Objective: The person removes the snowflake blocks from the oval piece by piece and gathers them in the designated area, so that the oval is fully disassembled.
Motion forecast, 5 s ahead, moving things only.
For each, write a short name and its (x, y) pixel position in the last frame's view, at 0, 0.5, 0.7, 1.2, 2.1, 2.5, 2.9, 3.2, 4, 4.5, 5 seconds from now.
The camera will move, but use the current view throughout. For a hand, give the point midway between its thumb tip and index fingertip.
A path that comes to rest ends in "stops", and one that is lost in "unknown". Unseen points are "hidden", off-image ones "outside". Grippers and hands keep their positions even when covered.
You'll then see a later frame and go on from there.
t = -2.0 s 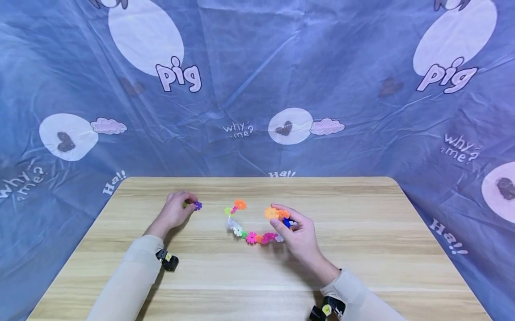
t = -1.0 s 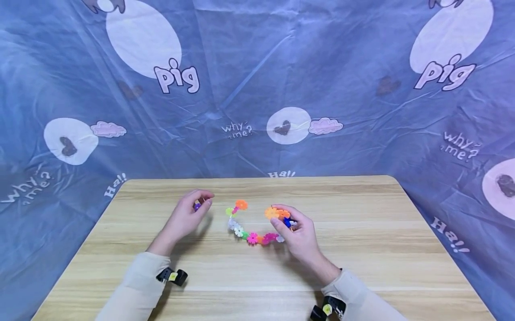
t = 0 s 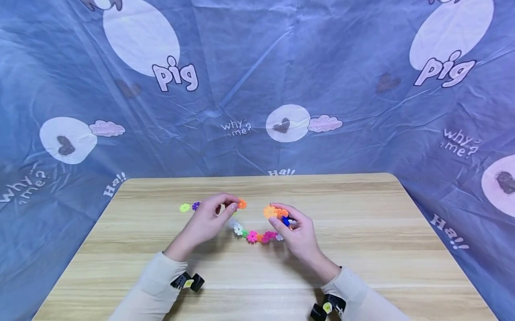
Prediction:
light orange snowflake block: (270, 211) (269, 211) (268, 212) (266, 213) (257, 212) (258, 212) (258, 210) (257, 211) (255, 211) (250, 211) (239, 204)
orange snowflake block: (282, 212) (281, 212) (280, 213) (278, 214) (268, 212) stops
blue snowflake block: (285, 221) (284, 221) (284, 221) (283, 222) (274, 217) stops
left hand: (243, 206) (251, 209) (254, 211) (263, 214) (260, 213) (263, 215) (264, 214) (263, 215) (261, 213) (254, 211) (242, 203)

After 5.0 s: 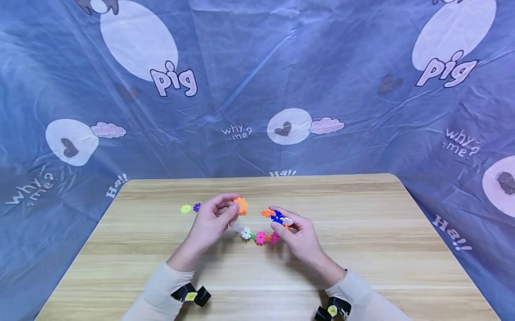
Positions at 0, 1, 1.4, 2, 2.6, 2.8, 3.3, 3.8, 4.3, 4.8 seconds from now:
light orange snowflake block: (241, 206) (227, 204) (219, 200) (213, 199) (211, 206) stops
left hand: (244, 205) (227, 202) (220, 198) (215, 197) (212, 205) (212, 206) (212, 208) (213, 207) (218, 201) (232, 202)

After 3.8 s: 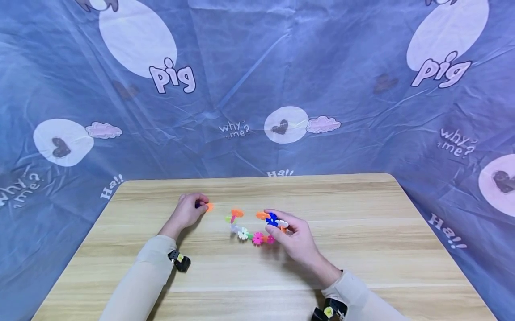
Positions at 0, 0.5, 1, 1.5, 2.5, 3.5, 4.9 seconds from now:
orange snowflake block: (262, 216) (261, 210) (263, 210) (262, 211) (260, 210) (253, 207) (249, 206)
blue snowflake block: (272, 219) (270, 214) (272, 215) (272, 215) (269, 214) (264, 210) (264, 210)
left hand: (210, 206) (216, 199) (230, 199) (243, 205) (261, 213) (260, 210) (258, 208)

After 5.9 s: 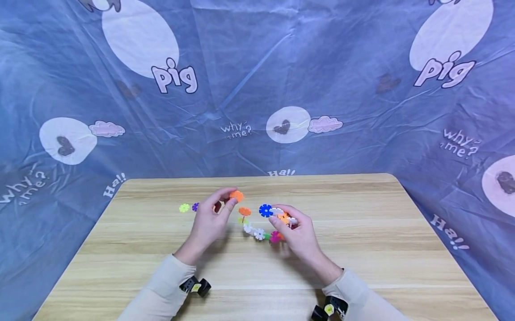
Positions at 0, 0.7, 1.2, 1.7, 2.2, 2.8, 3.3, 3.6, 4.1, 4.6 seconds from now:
orange snowflake block: (237, 196) (229, 193) (226, 193) (225, 196) (222, 199) (223, 204) (223, 204) (223, 204) (224, 205) hidden
left hand: (242, 197) (233, 193) (229, 194) (229, 195) (226, 199) (226, 204) (226, 203) (226, 203) (228, 198) (237, 198)

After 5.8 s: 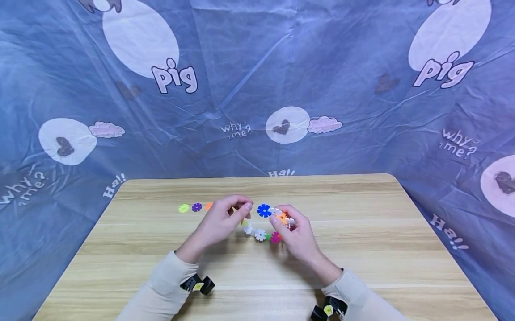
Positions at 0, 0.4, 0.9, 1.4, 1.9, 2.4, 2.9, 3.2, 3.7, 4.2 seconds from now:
blue snowflake block: (264, 210) (261, 213) (257, 212) (255, 208) (254, 209) (253, 209) (252, 208) stops

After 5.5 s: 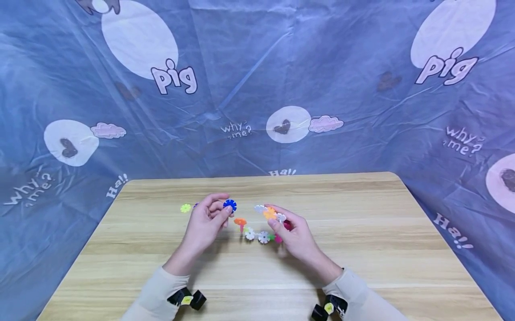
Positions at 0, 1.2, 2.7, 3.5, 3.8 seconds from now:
blue snowflake block: (230, 206) (194, 209) (180, 216) stops
left hand: (235, 205) (196, 209) (182, 215) stops

